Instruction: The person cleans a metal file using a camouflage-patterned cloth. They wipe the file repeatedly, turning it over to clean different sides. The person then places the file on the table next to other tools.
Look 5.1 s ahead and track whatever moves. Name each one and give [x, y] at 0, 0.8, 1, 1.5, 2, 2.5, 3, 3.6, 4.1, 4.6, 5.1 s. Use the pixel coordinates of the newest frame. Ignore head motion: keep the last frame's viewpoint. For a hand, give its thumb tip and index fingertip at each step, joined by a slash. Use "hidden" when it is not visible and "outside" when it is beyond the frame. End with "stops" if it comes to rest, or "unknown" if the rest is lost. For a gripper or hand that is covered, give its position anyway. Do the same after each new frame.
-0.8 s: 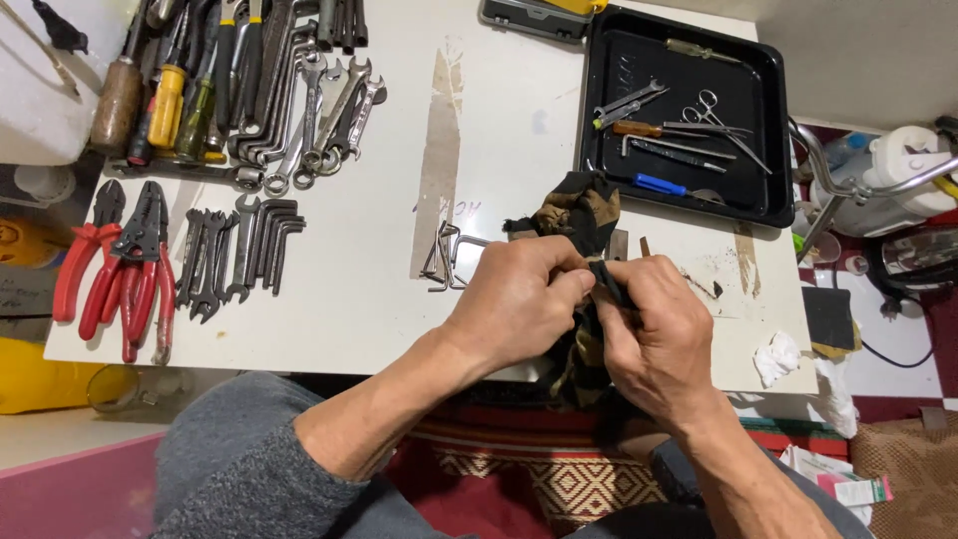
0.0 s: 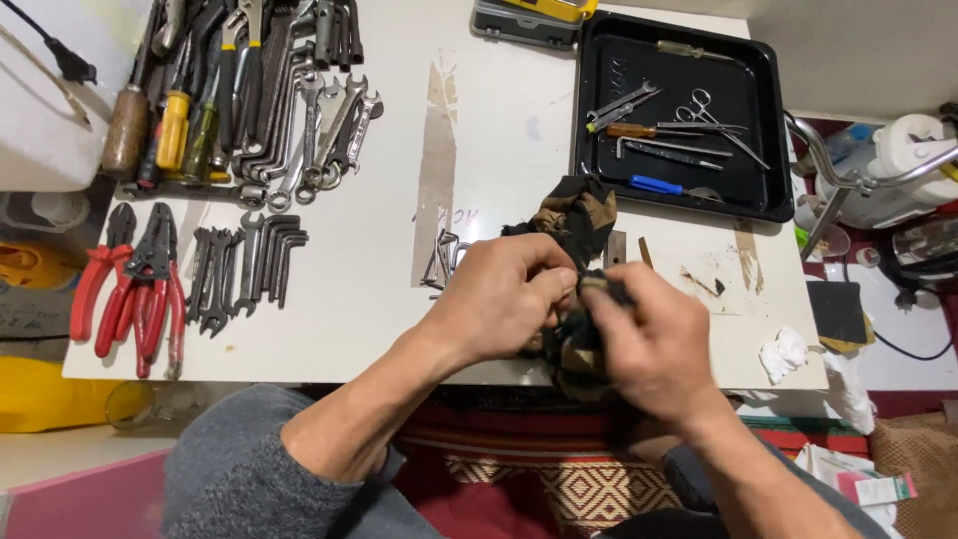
camouflage cloth: [578, 284] [600, 298] [595, 323] [596, 313] [575, 315] [576, 315] [596, 321] [595, 324] [589, 317] [585, 315] [577, 300]
small dark hex key: hidden [593, 273] [585, 272] [600, 277] [573, 275] [568, 289] [419, 248] hidden hidden hidden [299, 268]
left hand: [569, 273]/[577, 280] [581, 268]/[593, 264] [574, 267]/[592, 262] [579, 285]/[588, 262] [553, 272]/[560, 290] [562, 279]/[566, 280] [432, 265]/[426, 274] [266, 255]/[274, 263] [301, 253]/[302, 267] [277, 254]/[285, 251] [452, 261]/[444, 273]
right hand: [592, 296]/[596, 290] [612, 277]/[597, 274] [604, 285]/[590, 288] [633, 277]/[623, 295] [599, 288]/[606, 283] [597, 300]/[601, 293] [641, 266]/[644, 273] [628, 292]/[632, 301] [619, 294]/[619, 300] [622, 295]/[623, 301] [576, 333]/[602, 268]

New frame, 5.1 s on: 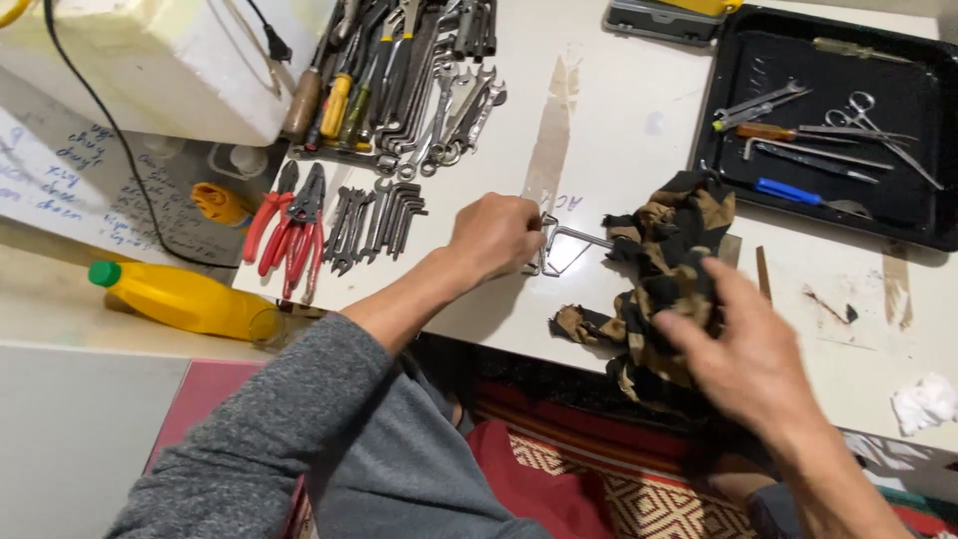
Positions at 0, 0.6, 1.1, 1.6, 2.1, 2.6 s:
camouflage cloth: [666, 287] [667, 281] [689, 296] [705, 297] [695, 295] [691, 294]
small silver hex key: hidden hidden hidden [519, 197] [516, 213] [523, 218]
left hand: [544, 236]/[535, 247] [517, 249]/[505, 244] [536, 258]/[529, 261] [519, 224]/[522, 235] [487, 242]/[491, 250] [513, 247]/[506, 251]
right hand: [659, 318]/[699, 260] [690, 325]/[688, 260] [734, 274]/[743, 232] [763, 263]/[773, 226] [738, 268]/[743, 227] [736, 256]/[743, 225]

